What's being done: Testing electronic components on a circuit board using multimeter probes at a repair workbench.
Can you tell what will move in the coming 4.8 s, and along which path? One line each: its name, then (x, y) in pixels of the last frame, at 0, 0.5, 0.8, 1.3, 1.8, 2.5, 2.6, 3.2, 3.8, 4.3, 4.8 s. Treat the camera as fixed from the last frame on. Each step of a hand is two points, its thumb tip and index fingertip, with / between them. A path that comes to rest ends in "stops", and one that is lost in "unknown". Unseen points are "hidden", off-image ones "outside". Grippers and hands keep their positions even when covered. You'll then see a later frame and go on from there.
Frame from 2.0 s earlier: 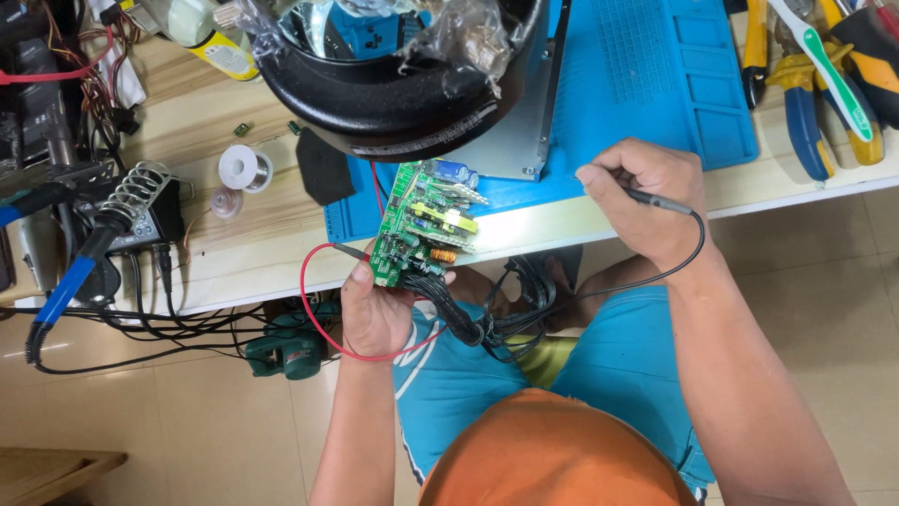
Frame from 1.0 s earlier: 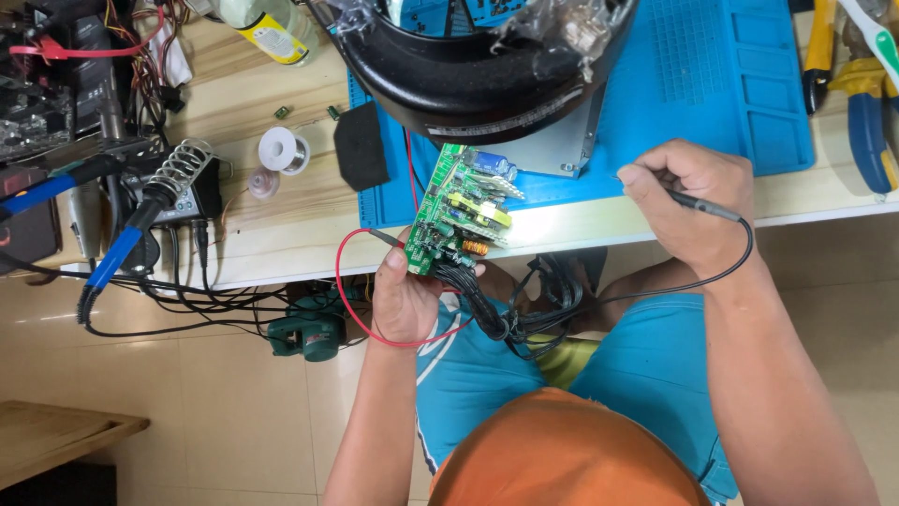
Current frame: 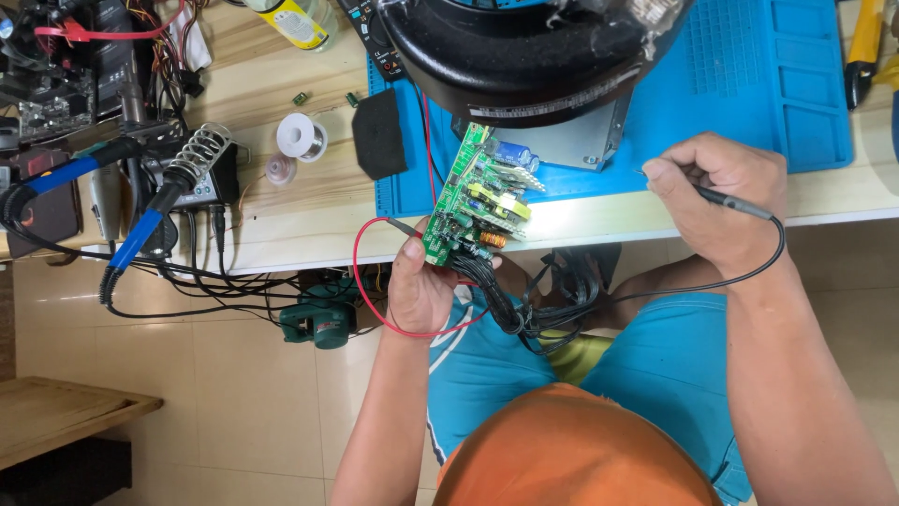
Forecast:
black multimeter probe: (726, 200) (726, 200) (725, 199) (721, 199) (714, 197) (713, 185) (712, 186) (711, 190) (710, 199) (708, 205) (703, 202)

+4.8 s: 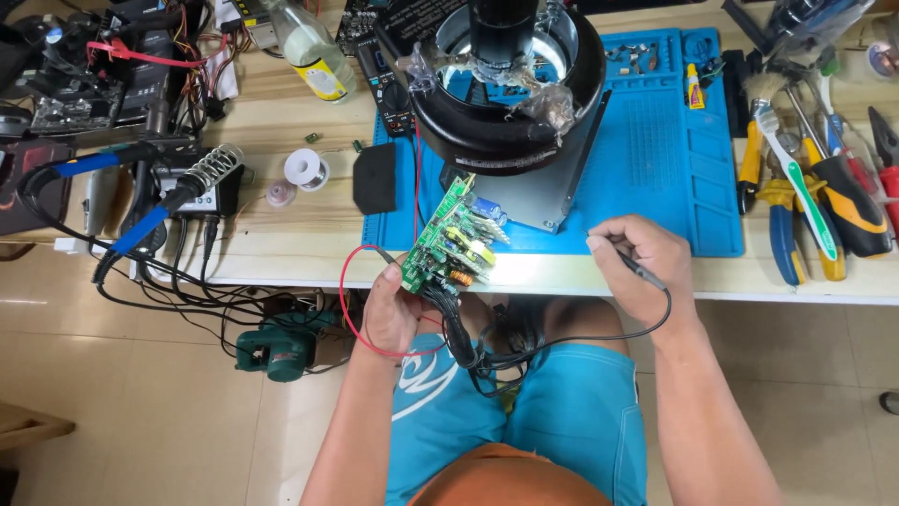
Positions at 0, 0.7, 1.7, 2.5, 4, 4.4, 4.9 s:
left hand: (397, 264)/(431, 252) (404, 267)/(425, 264) (404, 260)/(441, 250) (403, 265)/(447, 252) (405, 264)/(441, 259) (405, 267)/(451, 259) (409, 268)/(453, 261)
right hand: (593, 234)/(590, 234) (590, 232)/(588, 232) (594, 228)/(596, 228) (601, 224)/(600, 231) (598, 223)/(596, 222) (603, 224)/(608, 239) (606, 221)/(619, 253)

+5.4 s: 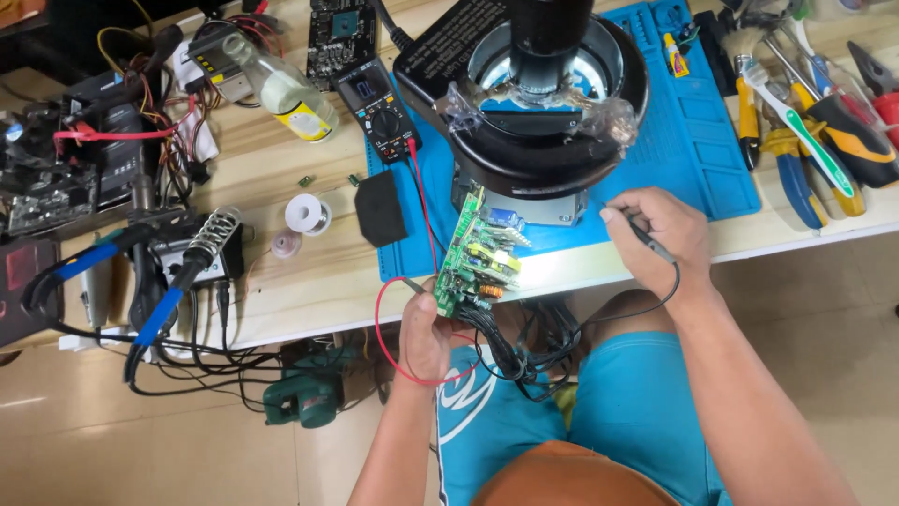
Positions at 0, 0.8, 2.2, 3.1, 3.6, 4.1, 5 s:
red multimeter probe: (420, 290) (418, 288) (419, 290) (419, 291) (419, 291) (416, 288) (382, 324)
black multimeter probe: (646, 238) (658, 249) (628, 266) (628, 267) (627, 267) (628, 305) (582, 299)
left hand: (429, 290)/(465, 282) (426, 292)/(458, 268) (427, 293)/(456, 269) (426, 296)/(457, 270) (426, 296)/(455, 271) (429, 290)/(459, 278) (334, 332)/(379, 316)
right hand: (609, 208)/(610, 208) (621, 234)/(611, 220) (611, 243)/(618, 239) (611, 245)/(618, 239) (609, 244)/(618, 239) (593, 281)/(602, 264) (541, 292)/(540, 286)

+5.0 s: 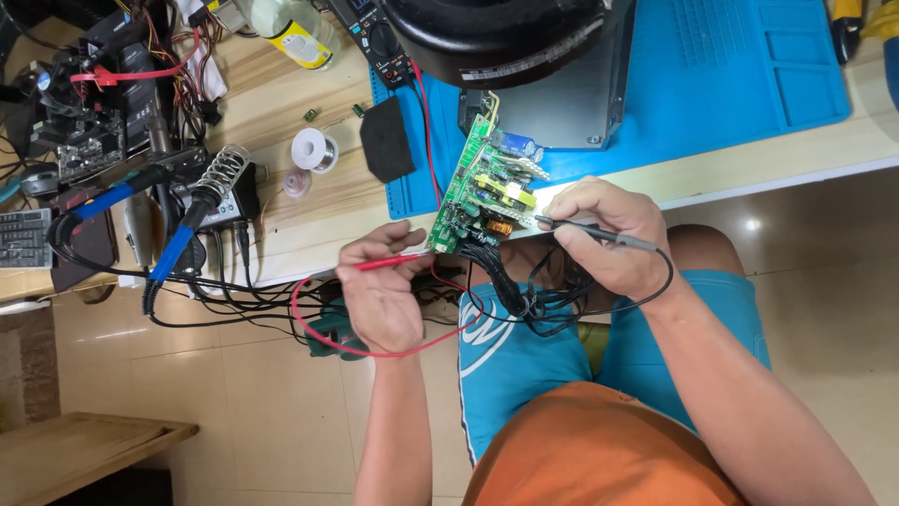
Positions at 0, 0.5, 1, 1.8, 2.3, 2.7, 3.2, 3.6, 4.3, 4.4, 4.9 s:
red multimeter probe: (385, 263) (385, 270) (401, 272) (404, 268) (354, 261) (382, 225) (386, 228) (389, 226) (387, 239) (397, 251) (438, 275)
black multimeter probe: (600, 233) (592, 239) (590, 244) (584, 245) (583, 248) (582, 247) (580, 248) (580, 248) (582, 249) stops
left hand: (336, 271)/(383, 254) (407, 255)/(394, 248) (432, 252)/(425, 248) (433, 248)/(430, 237) (351, 258)/(368, 241) (375, 217)/(394, 208) (388, 213)/(405, 213) (391, 213)/(409, 214) (373, 229)/(401, 222) (389, 241)/(413, 233) (432, 257)/(466, 261)
right hand: (553, 227)/(552, 220) (549, 228)/(549, 222) (548, 234)/(546, 226) (545, 236)/(543, 228) (544, 238)/(540, 231) (543, 237)/(539, 230) (540, 238)/(538, 230) (539, 239)/(537, 231) (544, 237)/(540, 230) (545, 237)/(541, 233) (551, 240)/(542, 203)

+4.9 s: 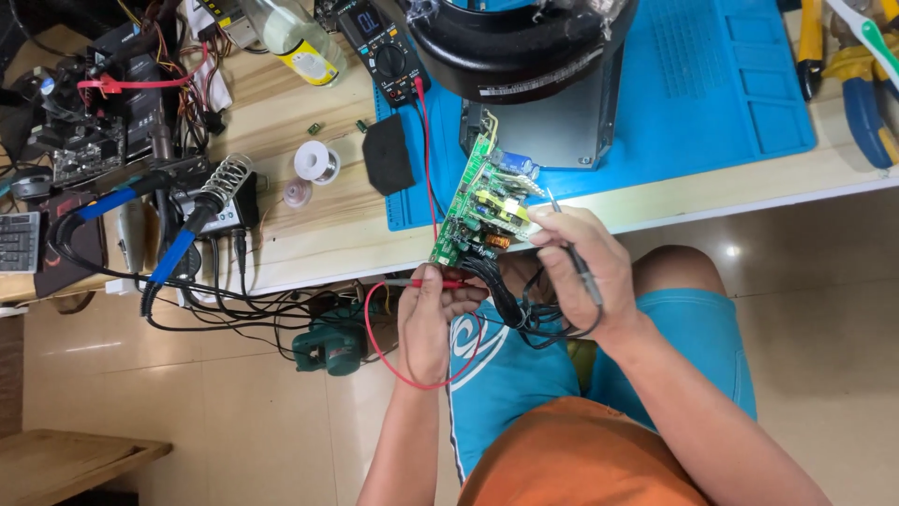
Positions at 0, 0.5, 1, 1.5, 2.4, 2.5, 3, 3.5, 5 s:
green circuit board with black cable bundle: (482, 201) (486, 197) (499, 196) (509, 188) (532, 202) (536, 198) stops
red multimeter probe: (433, 284) (462, 294) (470, 292) (464, 290) (529, 298) (536, 291) (542, 291) (527, 306) (448, 219)
black multimeter probe: (577, 257) (538, 310) (550, 300) (569, 299) (612, 271) (617, 266) (618, 246) (614, 254) (606, 246)
left hand: (428, 266)/(460, 272) (468, 284)/(489, 286) (482, 266)/(503, 267) (485, 268)/(497, 277) (566, 260)/(550, 284) (570, 255)/(558, 279) (566, 253)/(570, 269) (554, 260)/(566, 277) (464, 181)/(454, 151)
right hand: (544, 249)/(535, 215) (493, 308)/(500, 267) (510, 293)/(516, 267) (518, 294)/(537, 270) (578, 256)/(580, 252) (585, 247)/(588, 241) (584, 230)/(584, 211) (573, 249)/(584, 219) (565, 250)/(590, 209)

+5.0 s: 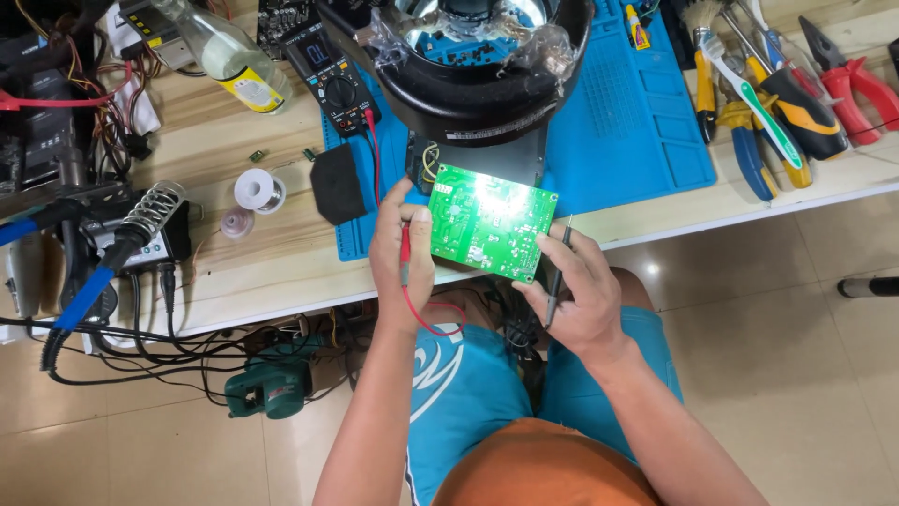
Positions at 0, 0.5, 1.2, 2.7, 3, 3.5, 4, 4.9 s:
red multimeter probe: (405, 250) (406, 262) (406, 261) (403, 263) (402, 263) (402, 262) (383, 279) (381, 277)
black multimeter probe: (556, 273) (557, 274) (565, 281) (567, 361) (564, 361) (564, 359) (573, 360) (583, 251)
left hand: (421, 213)/(409, 183) (417, 220)/(413, 187) (418, 219)/(410, 188) (415, 224)/(409, 195) (412, 224)/(408, 195) (413, 223)/(408, 195) (387, 231)/(375, 207) (391, 239)/(404, 208)
right hand: (519, 277)/(541, 239) (516, 282)/(540, 240) (513, 296)/(552, 246) (558, 346)/(549, 340) (556, 346)/(547, 341) (556, 345)/(547, 339) (560, 355)/(555, 339) (561, 240)/(560, 201)

